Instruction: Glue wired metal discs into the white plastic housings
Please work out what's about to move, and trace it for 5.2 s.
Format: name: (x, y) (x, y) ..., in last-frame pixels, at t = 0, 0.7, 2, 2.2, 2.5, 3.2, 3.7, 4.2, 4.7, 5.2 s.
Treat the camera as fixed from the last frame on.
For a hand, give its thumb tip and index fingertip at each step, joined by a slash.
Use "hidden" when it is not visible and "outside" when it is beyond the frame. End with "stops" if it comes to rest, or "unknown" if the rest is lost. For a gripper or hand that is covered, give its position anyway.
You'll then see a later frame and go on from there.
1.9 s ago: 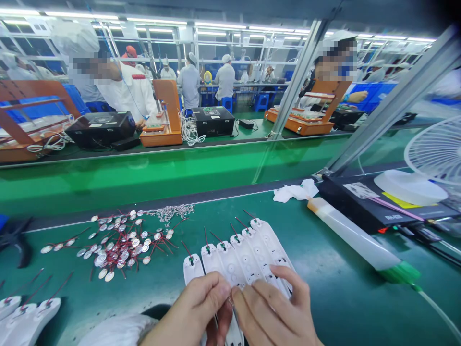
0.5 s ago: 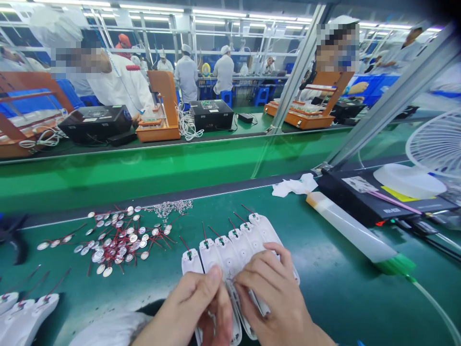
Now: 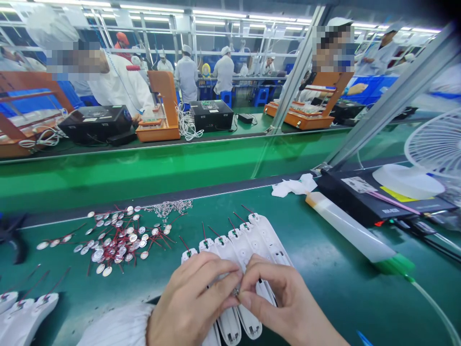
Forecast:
small metal spring contact: (236, 290) (240, 285) (237, 283) (239, 284) (239, 280) (241, 285) (240, 292) (242, 297) hidden hidden
left hand: (241, 299)/(243, 280) (241, 287)/(241, 305) (239, 288)/(244, 291) (242, 287)/(243, 292) (234, 288)/(240, 297) (227, 293)/(235, 304) (234, 300)/(236, 303) (232, 300)/(238, 313) (235, 290)/(233, 326) (239, 290)/(238, 322)
right hand: (240, 289)/(246, 306) (250, 277)/(250, 298) (248, 281)/(247, 300) (250, 278)/(249, 297) (254, 275)/(249, 295) (255, 282)/(248, 296) (254, 291)/(247, 303) (256, 291)/(249, 306) (250, 300)/(247, 314) (258, 291)/(251, 302)

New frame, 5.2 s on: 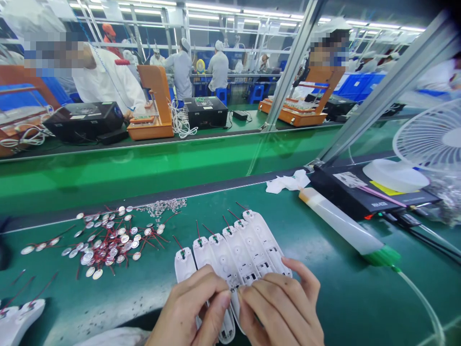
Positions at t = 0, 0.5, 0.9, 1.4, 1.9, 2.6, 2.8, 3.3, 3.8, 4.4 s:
right hand: (249, 290)/(243, 301) (248, 293)/(241, 307) (249, 296)/(240, 308) (246, 295)/(241, 306) (243, 294)/(239, 306) (245, 288)/(239, 305) (246, 290)/(240, 306) (248, 291)/(242, 309) (250, 290)/(242, 304) (241, 293)/(228, 286)

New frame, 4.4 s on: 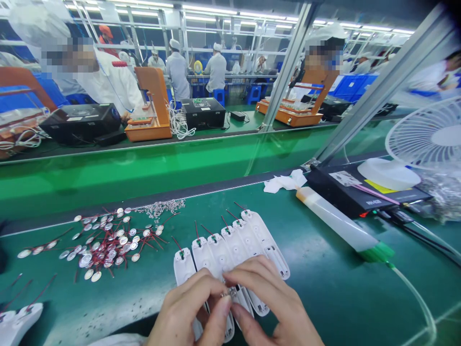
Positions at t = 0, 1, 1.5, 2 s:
left hand: (223, 296)/(230, 311) (231, 294)/(237, 310) (230, 298)/(234, 315) (225, 290)/(220, 329)
right hand: (240, 291)/(227, 284) (237, 296)/(240, 299) (245, 288)/(243, 300) (244, 300)/(231, 310)

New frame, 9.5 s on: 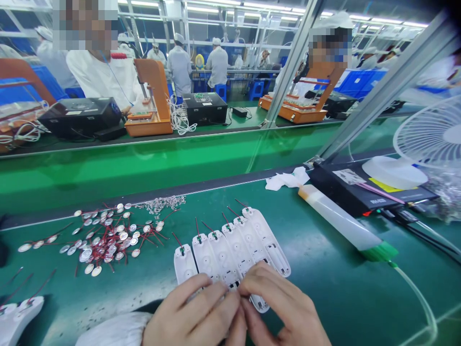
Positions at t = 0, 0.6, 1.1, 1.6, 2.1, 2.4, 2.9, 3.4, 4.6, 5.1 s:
small metal spring contact: (233, 299) (230, 306) (229, 303) (228, 300) (239, 294) (237, 296) (235, 303) (236, 302) (233, 294) (232, 286)
small metal spring contact: hidden hidden hidden hidden (241, 294) (240, 295) (239, 299) (238, 302) (236, 292) (234, 282)
left hand: (230, 304)/(244, 312) (238, 291)/(224, 305) (228, 293)/(228, 314) (231, 281)/(216, 318) (238, 300)/(238, 306) (236, 301)/(235, 315) (247, 303)/(225, 319) (243, 303)/(229, 310) (230, 291)/(230, 306) (239, 293)/(227, 302)
right hand: (255, 291)/(240, 302) (249, 306)/(230, 310) (249, 296)/(232, 298) (245, 300)/(233, 318) (248, 290)/(243, 303) (248, 295)/(243, 302) (250, 301)/(234, 308) (245, 297)/(241, 303) unknown

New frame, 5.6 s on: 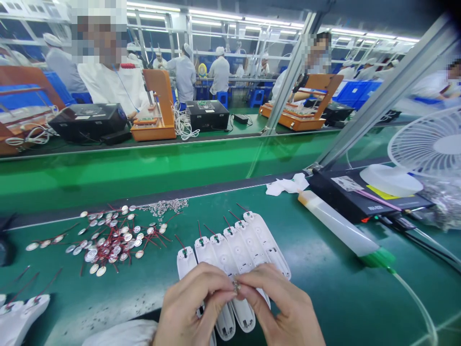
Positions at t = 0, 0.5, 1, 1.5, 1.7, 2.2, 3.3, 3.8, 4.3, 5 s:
small metal spring contact: (235, 286) (216, 247) (229, 282) (264, 316) outside outside outside outside outside hidden
small metal spring contact: (237, 285) (233, 204) (233, 209) stops
left hand: (224, 286)/(235, 294) (219, 251)/(218, 251) (237, 276)/(224, 268) (218, 284)/(230, 268) (215, 283)/(233, 263) (221, 286)/(233, 265) (223, 289)/(232, 267) (223, 290)/(233, 268) (223, 286)/(232, 266) (220, 282)/(229, 257)
right hand: (243, 283)/(237, 287) (236, 205)/(231, 206) (241, 276)/(230, 290) (274, 311)/(263, 319) outside outside outside outside unknown

